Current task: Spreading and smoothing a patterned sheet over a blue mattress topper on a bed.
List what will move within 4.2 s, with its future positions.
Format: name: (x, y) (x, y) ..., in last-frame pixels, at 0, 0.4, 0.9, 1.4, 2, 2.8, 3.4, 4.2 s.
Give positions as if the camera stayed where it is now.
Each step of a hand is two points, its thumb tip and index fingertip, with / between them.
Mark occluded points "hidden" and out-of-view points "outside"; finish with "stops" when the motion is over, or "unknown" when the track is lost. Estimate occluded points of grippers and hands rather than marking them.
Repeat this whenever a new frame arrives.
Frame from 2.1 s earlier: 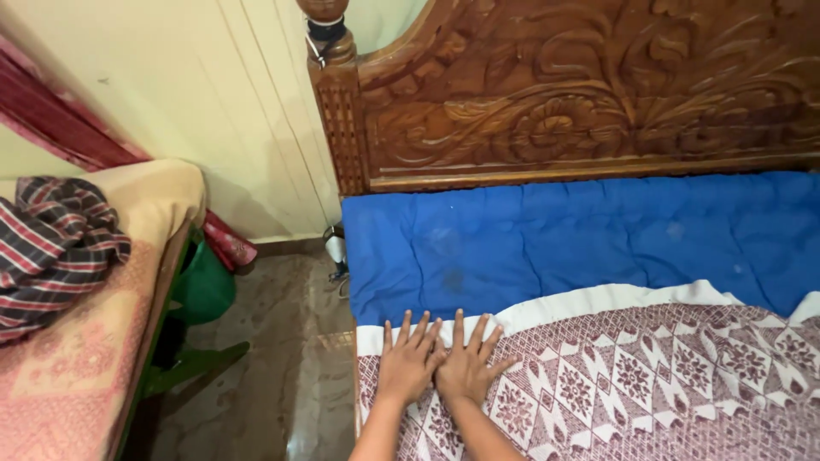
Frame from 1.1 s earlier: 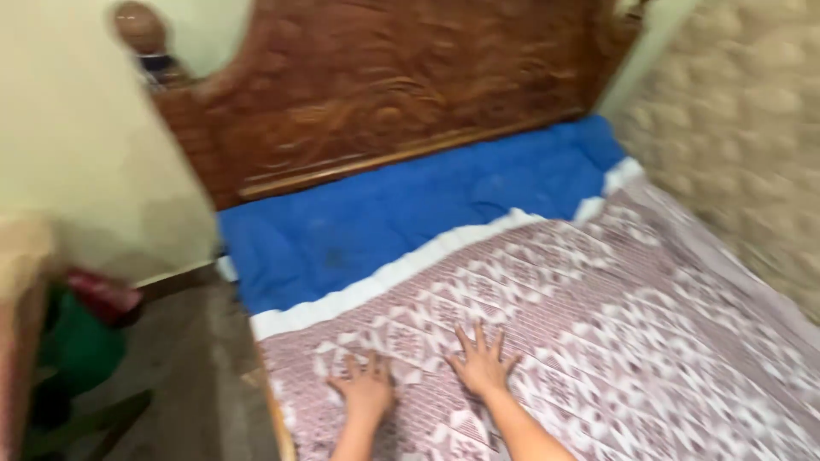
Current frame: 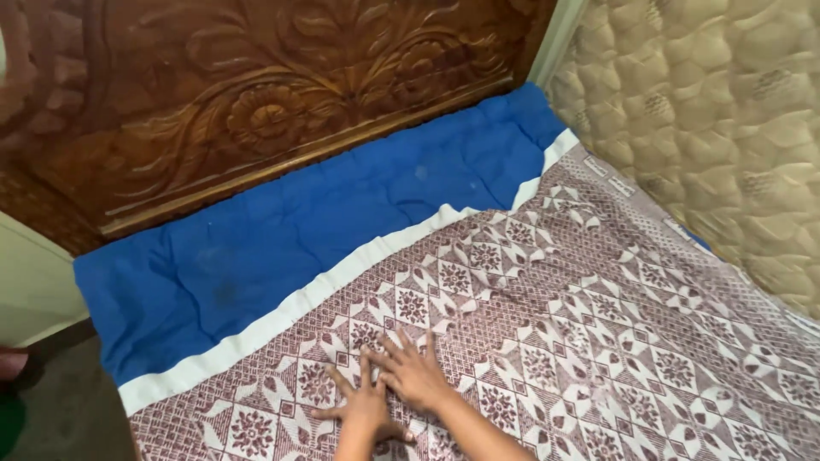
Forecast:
maroon and white patterned sheet: (545, 346) (521, 338) (505, 328) (502, 324) (529, 355) (585, 403) (572, 400) (580, 362)
left hand: (411, 447)/(388, 363) (399, 369)/(374, 332) (404, 387)/(367, 315) (401, 387)/(364, 312) (406, 391)/(367, 313) (416, 452)/(465, 420) outside/(406, 441) (514, 407)/(523, 384)
right hand: (379, 371)/(372, 341) (437, 287)/(454, 264) (377, 288)/(372, 267) (381, 311)/(379, 283) (461, 361)/(461, 332) (564, 403)/(571, 372) outside/(631, 427) (596, 353)/(629, 333)

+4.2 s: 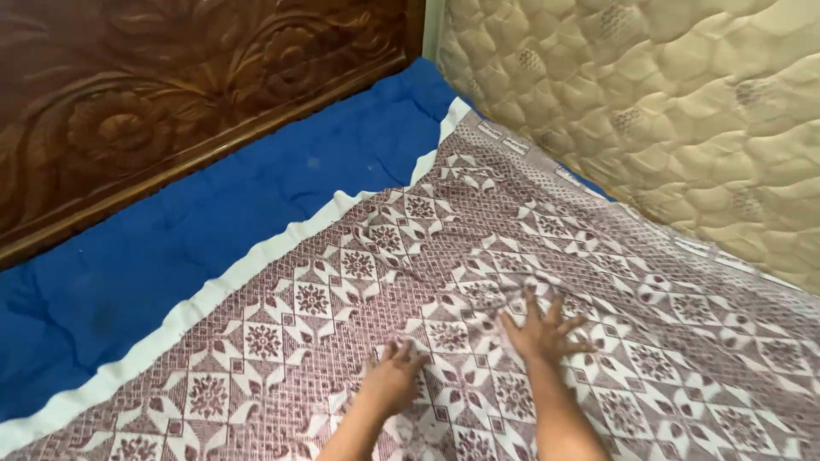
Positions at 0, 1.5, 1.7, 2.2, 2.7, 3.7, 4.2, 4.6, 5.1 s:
maroon and white patterned sheet: (480, 327) (496, 282) (512, 284) (525, 276) (504, 262) (499, 266) (498, 267) (492, 247) (487, 258)
left hand: (414, 383)/(426, 359) (455, 288)/(447, 267) (462, 268)/(457, 246) (494, 223)/(502, 195) (499, 177)/(497, 174) (442, 177)/(433, 173) (428, 152)/(420, 152) (457, 211)/(453, 205) (434, 226)/(436, 207)
right hand: (497, 315)/(529, 289) (511, 256)/(530, 248) (508, 256)/(524, 246) (512, 243)/(530, 228) (508, 242)/(510, 226) (478, 247)/(483, 225) (473, 251)/(481, 228) (482, 246)/(490, 226) (505, 257)/(506, 242)

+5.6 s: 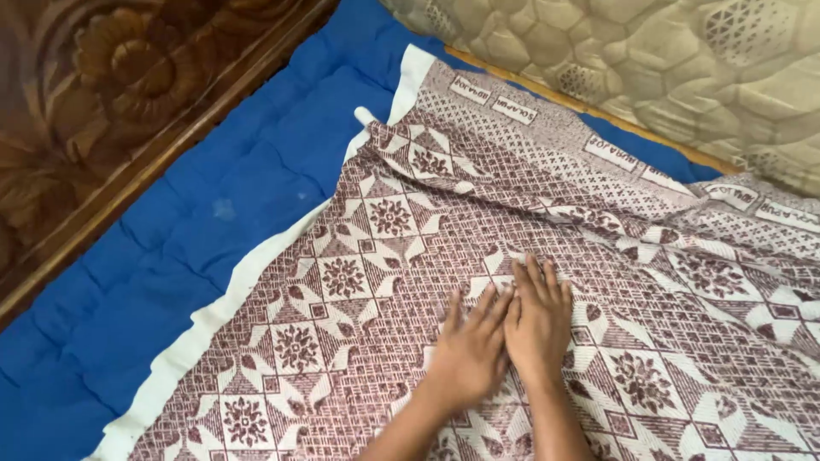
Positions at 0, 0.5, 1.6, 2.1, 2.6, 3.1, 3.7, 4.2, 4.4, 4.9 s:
maroon and white patterned sheet: (493, 301) (487, 300) (415, 290) (445, 239) (456, 243) (452, 235) (455, 241) (489, 252) (470, 251) (425, 277)
left hand: (501, 336)/(508, 290) (416, 223)/(400, 197) (323, 328)/(305, 286) (295, 235)/(286, 222) (313, 189)/(305, 178) (396, 230)/(386, 197) (429, 231)/(434, 207) (415, 201)/(415, 187) (416, 266)/(419, 236) (414, 333)/(415, 292)
right hand: (514, 289)/(518, 264) (503, 289)/(516, 259) (370, 268)/(388, 229) (386, 262)/(396, 231) (407, 247)/(411, 232) (422, 231)/(451, 203) (449, 208)/(478, 185) (458, 218)/(470, 200) (438, 226)/(450, 199) (423, 238)/(448, 202)

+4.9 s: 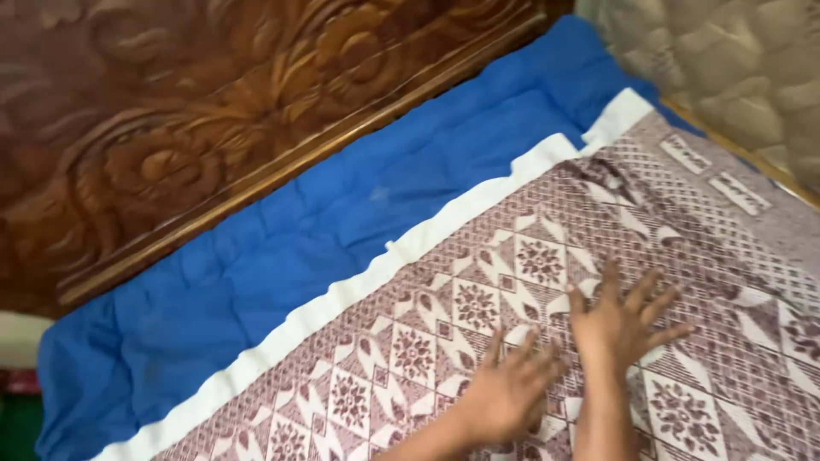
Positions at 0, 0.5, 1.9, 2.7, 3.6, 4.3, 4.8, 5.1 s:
maroon and white patterned sheet: (564, 333) (535, 324) (576, 322) (596, 329) (580, 330) (533, 319) (534, 322) (514, 362)
left hand: (540, 389)/(554, 347) (453, 331)/(450, 287) (573, 318)/(583, 267) (578, 353)/(591, 308) (459, 328)/(461, 279) (388, 333)/(390, 298) unknown
right hand: (570, 289)/(612, 262) (577, 288)/(618, 263) (620, 273)/(639, 261) (616, 275)/(628, 264) (583, 288)/(622, 263) (582, 282)/(616, 260) (565, 276)/(608, 253) (574, 273)/(611, 254)

